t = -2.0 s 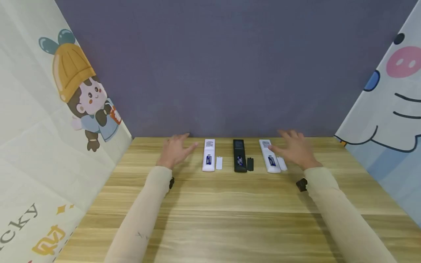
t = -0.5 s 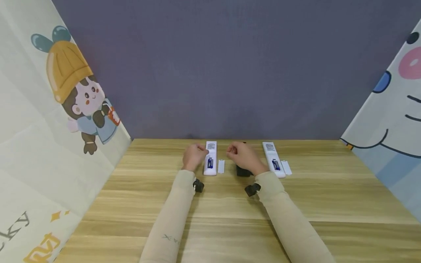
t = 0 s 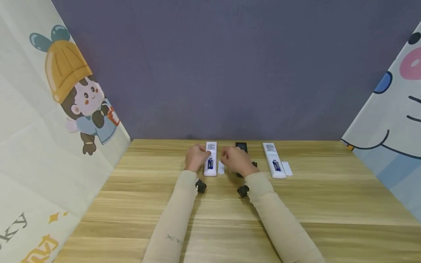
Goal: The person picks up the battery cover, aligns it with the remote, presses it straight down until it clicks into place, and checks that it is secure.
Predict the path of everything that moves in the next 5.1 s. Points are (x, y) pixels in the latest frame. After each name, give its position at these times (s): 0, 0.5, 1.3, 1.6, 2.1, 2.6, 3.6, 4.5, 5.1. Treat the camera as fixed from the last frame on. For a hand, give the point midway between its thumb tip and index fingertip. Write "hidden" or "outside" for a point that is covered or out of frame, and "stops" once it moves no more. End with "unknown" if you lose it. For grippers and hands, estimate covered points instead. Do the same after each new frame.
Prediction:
white battery cover: (221, 168) (221, 168) (220, 168) (220, 167) (221, 167) (222, 166) (225, 159) (222, 155) (218, 155)
right hand: (223, 159) (224, 167) (223, 168) (222, 166) (223, 163) (223, 160) (227, 155) (226, 150) (223, 150)

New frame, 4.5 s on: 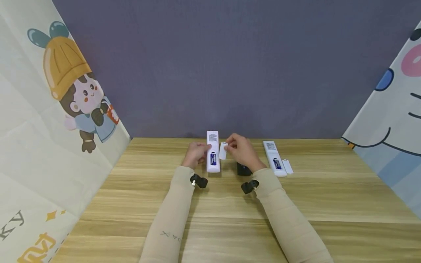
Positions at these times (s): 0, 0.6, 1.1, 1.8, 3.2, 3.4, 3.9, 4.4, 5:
white battery cover: (223, 151) (219, 152) (217, 153) (215, 157) stops
right hand: (227, 147) (224, 147) (222, 148) (219, 151) stops

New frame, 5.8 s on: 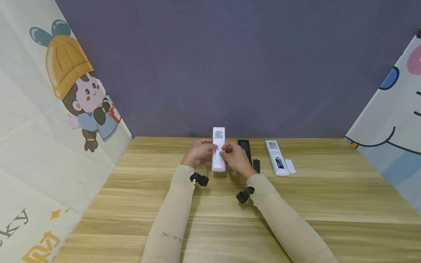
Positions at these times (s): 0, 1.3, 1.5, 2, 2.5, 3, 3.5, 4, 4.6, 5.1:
white remote control: (218, 149) (222, 143) (222, 143) (223, 143) (225, 143) (225, 143) (225, 143) (223, 144) (219, 144) (217, 147)
left hand: (218, 145) (218, 145) (218, 145) (218, 146) (219, 146) (219, 147) (218, 146) (216, 146) (213, 148) (211, 150)

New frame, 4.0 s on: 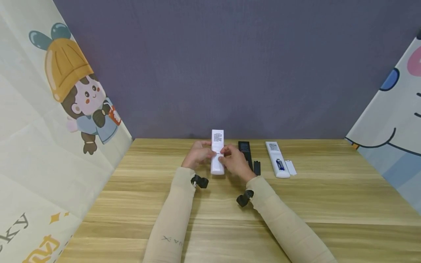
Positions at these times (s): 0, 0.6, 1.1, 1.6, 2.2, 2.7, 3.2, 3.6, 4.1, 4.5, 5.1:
white remote control: (218, 152) (214, 152) (212, 155) (211, 156) (211, 157) (211, 159) (210, 158) (213, 160) stops
white battery cover: (217, 161) (213, 162) (211, 164) stops
left hand: (216, 150) (212, 151) (210, 154) (209, 155) (209, 156) (207, 157) (207, 157) (212, 146) (224, 145) (232, 150) (243, 157)
right hand: (222, 157) (217, 160) (215, 160) (214, 162) (214, 163) (215, 164) (216, 161) (225, 154) (247, 152) (257, 154) (258, 162)

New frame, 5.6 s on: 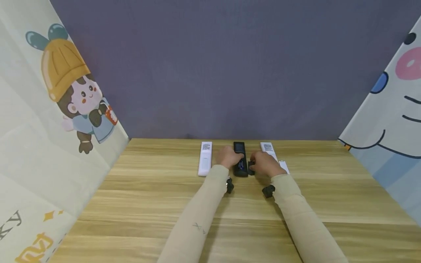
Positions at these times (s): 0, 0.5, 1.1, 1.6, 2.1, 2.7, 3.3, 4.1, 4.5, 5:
black battery cover: (251, 168) (252, 168) (252, 168) (252, 168) (252, 167) (252, 166) (254, 165) (253, 163) (252, 161) (252, 158)
right hand: (252, 165) (252, 165) (252, 166) (253, 165) (254, 163) (255, 160) (257, 158) (256, 157) (256, 154) (256, 151)

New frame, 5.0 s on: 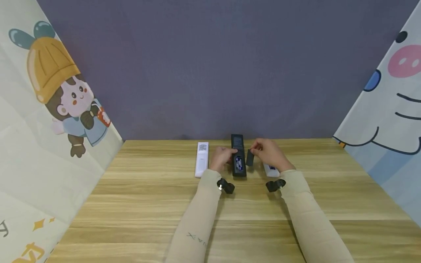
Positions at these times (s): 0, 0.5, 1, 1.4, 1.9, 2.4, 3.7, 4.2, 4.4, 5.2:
black battery cover: (250, 158) (249, 153) (247, 153) (245, 153) (243, 154) (241, 156) stops
right hand: (254, 151) (253, 147) (251, 146) (250, 146) (248, 146) (245, 148) (243, 148) stops

